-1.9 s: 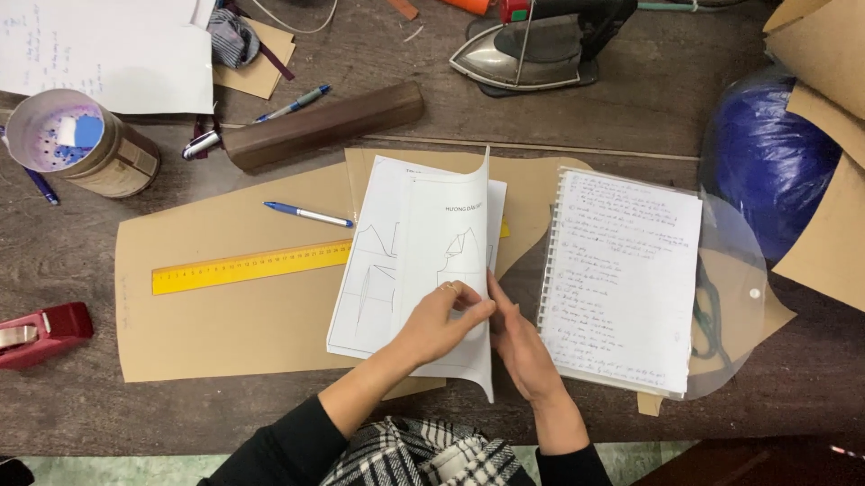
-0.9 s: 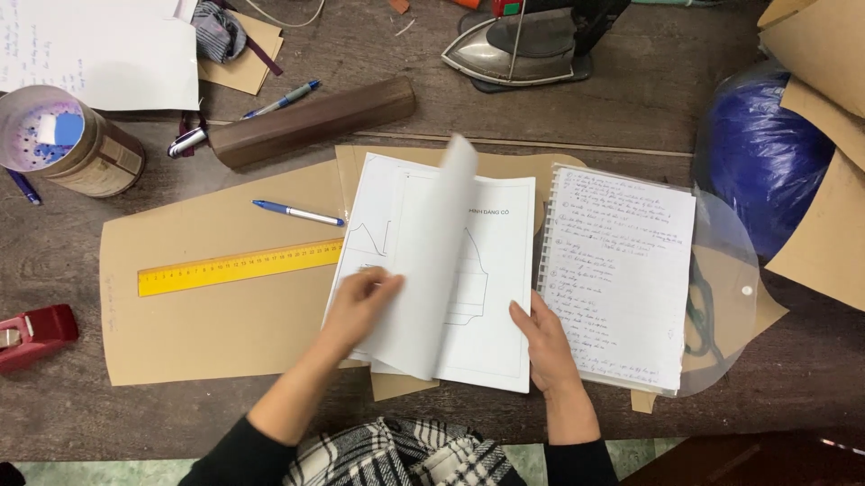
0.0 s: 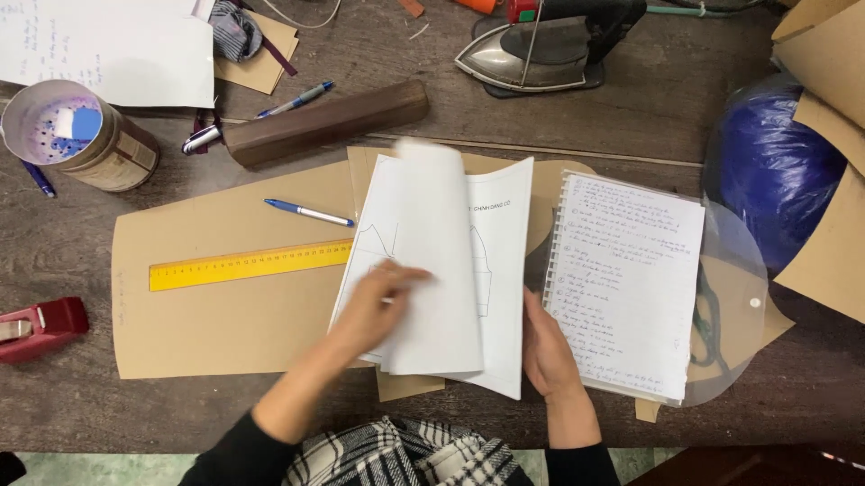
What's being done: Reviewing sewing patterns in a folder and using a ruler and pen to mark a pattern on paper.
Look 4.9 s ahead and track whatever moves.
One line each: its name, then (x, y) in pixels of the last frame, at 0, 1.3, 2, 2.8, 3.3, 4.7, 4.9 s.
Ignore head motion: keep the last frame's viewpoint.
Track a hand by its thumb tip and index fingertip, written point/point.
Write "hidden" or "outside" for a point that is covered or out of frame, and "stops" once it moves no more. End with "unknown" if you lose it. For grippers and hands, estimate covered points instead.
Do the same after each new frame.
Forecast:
stapled sewing pattern booklet: (453, 270) (456, 264) (426, 253) (425, 251) (425, 252) (439, 255) (443, 255)
left hand: (404, 292)/(423, 274) (497, 330)/(464, 327) (296, 270)/(298, 277) (281, 254)/(293, 262) (290, 264)/(300, 248) (355, 295)/(366, 265) (368, 296)/(381, 268)
right hand: (530, 292)/(509, 272) (495, 304)/(499, 273) (526, 301)/(537, 281) (541, 301)/(545, 283) (540, 302)/(541, 288) (539, 303)/(533, 293) (540, 304)/(534, 295)

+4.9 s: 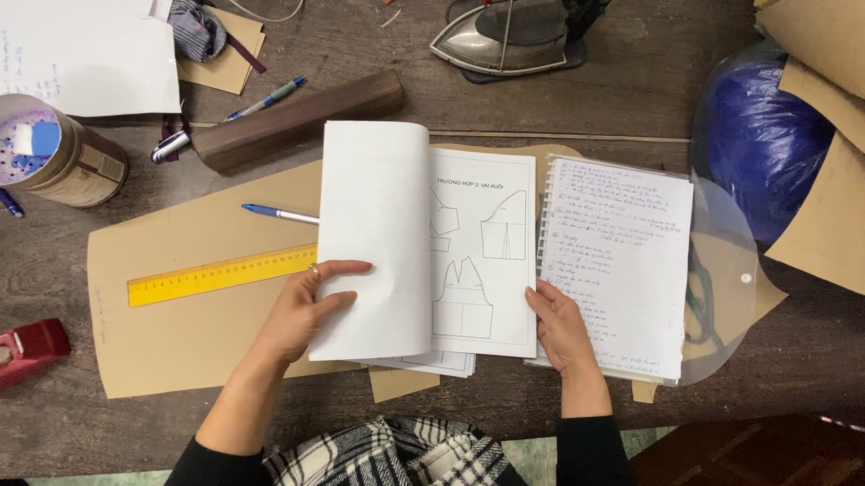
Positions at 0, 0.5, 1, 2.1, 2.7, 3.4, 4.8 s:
stapled sewing pattern booklet: (430, 250) (448, 248) (451, 250) (434, 246) (421, 244) (424, 241) (450, 248)
left hand: (353, 298)/(366, 268) (475, 291)/(468, 289) (475, 297)/(464, 290) (370, 288)/(382, 276) (334, 282)/(345, 270) (346, 289)/(361, 276) (463, 298)/(454, 294)
right hand: (532, 292)/(526, 284) (515, 285)/(487, 257) (524, 283)/(494, 262) (523, 292)/(523, 274) (522, 290)/(528, 271) (531, 276)/(519, 267) (490, 285)/(488, 272)

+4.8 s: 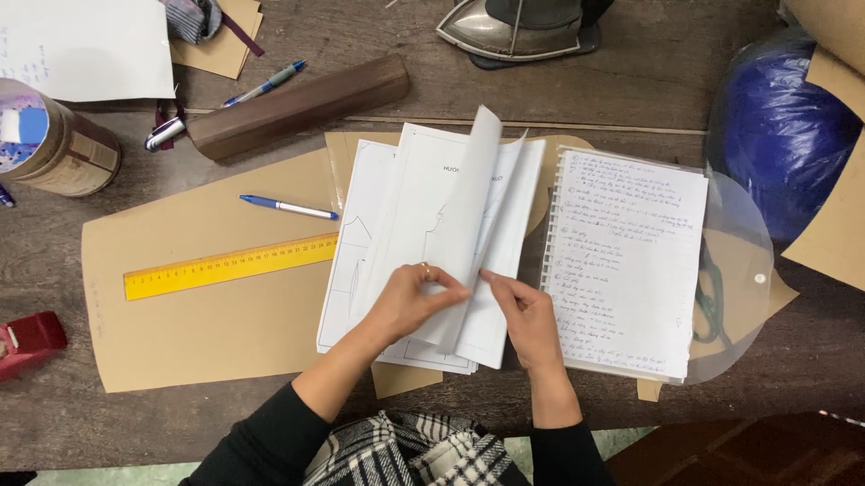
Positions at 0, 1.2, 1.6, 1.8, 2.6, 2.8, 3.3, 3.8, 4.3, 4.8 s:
stapled sewing pattern booklet: (457, 243) (453, 244) (453, 245) (454, 246) (425, 234) (421, 233) (461, 242) (444, 237) (422, 238) (417, 238)
left hand: (470, 295)/(460, 290) (486, 313)/(459, 301) (485, 313)/(459, 301) (482, 311)/(460, 300) (310, 262)/(311, 274) (301, 265)/(300, 277) (418, 290)/(444, 271) (362, 277)/(387, 259) (316, 287)/(330, 267) (316, 289)/(329, 268)
right hand: (496, 281)/(495, 267) (485, 286)/(487, 275) (485, 286)/(488, 275) (487, 286)/(489, 275) (543, 274)/(534, 270) (541, 274)/(533, 272) (533, 272)/(517, 271) (535, 280)/(526, 280) (540, 274)/(529, 274) (540, 273)/(529, 273)

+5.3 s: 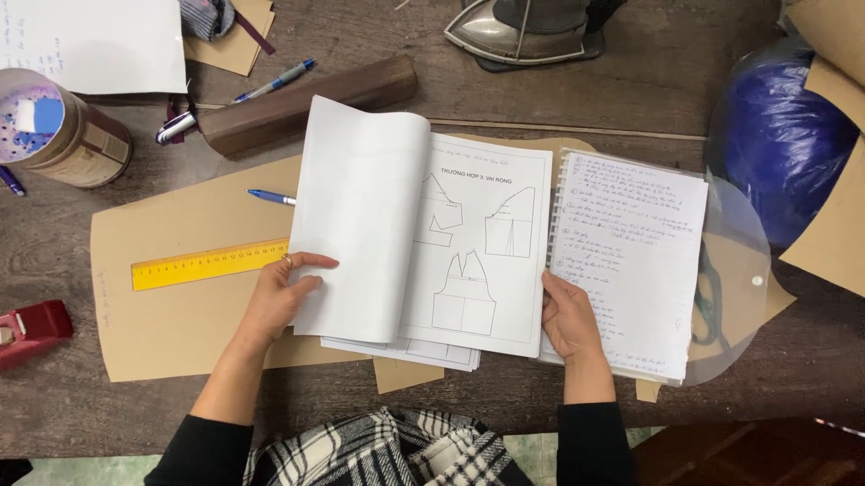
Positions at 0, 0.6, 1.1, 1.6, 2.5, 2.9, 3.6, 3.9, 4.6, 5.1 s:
stapled sewing pattern booklet: (422, 236) (421, 237) (421, 236) (421, 235) (421, 235) (421, 236) (461, 243) (462, 243) (448, 236) (450, 240)
left hand: (319, 283)/(332, 262) (319, 285)/(332, 261) (318, 284)/(332, 263) (319, 285)/(332, 263) (318, 284)/(331, 263) (319, 283)/(330, 261) (473, 298)/(469, 290) (434, 272)/(429, 273) (363, 267)/(357, 264) (474, 295)/(460, 294)
right hand: (545, 270)/(529, 271) (543, 275)/(532, 278) (545, 277)/(532, 279) (544, 278)/(532, 280) (540, 282)/(530, 279) (534, 287)/(541, 262) (485, 284)/(492, 268) (500, 282)/(502, 267) (545, 280)/(569, 251) (491, 281)/(487, 265)

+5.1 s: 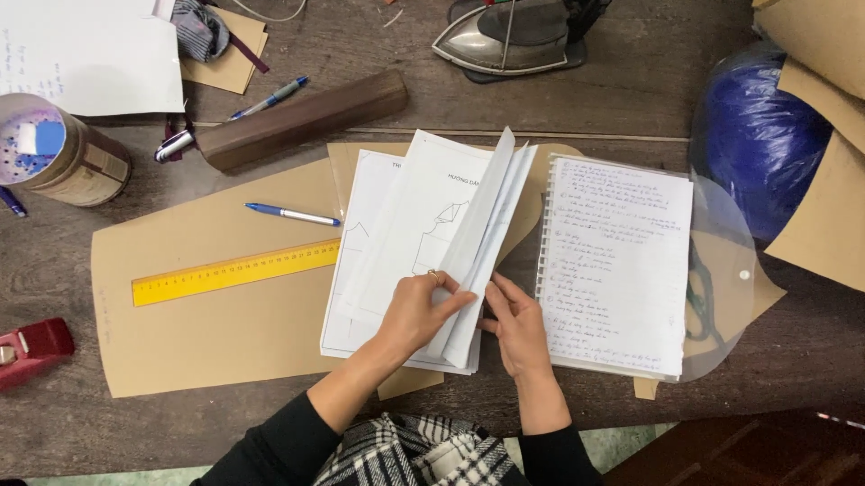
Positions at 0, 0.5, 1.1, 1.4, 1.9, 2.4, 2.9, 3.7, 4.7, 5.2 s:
stapled sewing pattern booklet: (446, 246) (443, 244) (443, 245) (443, 246) (434, 239) (426, 239) (411, 241) (412, 241) (412, 237) (426, 249)
left hand: (471, 298)/(457, 298) (480, 313)/(456, 300) (479, 315)/(456, 301) (478, 312)/(456, 299) (353, 268)/(350, 270) (318, 286)/(315, 288) (281, 283)/(279, 287) (281, 283)/(280, 276) (284, 283)/(269, 249) (315, 278)/(309, 236)
right hand: (488, 284)/(483, 269) (484, 286)/(483, 271) (483, 288)/(483, 272) (484, 288)/(483, 272) (544, 276)/(538, 268) (537, 280)/(546, 260) (545, 279)/(543, 276) (544, 273)/(539, 276) (531, 255)/(528, 243) (514, 275)/(503, 255)

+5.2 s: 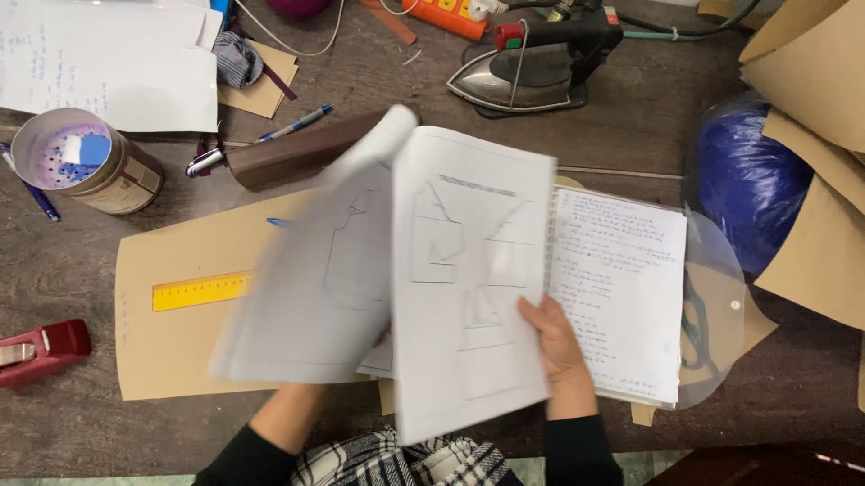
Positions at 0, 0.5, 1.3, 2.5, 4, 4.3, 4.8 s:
stapled sewing pattern booklet: (432, 270) (423, 292) (435, 297) (415, 291) (438, 294) (439, 294) (420, 301)
stack of printed pattern sheets: (378, 358) (378, 358) (378, 358) (476, 347) (436, 178) (436, 176) (447, 207)
left hand: (325, 293)/(321, 253) (316, 276)/(317, 256) (323, 289)/(325, 288) (357, 299)/(343, 282) (367, 323)/(368, 282) stops
right hand: (515, 298)/(505, 279) (482, 308)/(475, 304) (494, 320)/(486, 311) (488, 287)/(494, 287) (511, 299)/(498, 289) (515, 298)/(492, 282) (480, 297)/(480, 284)

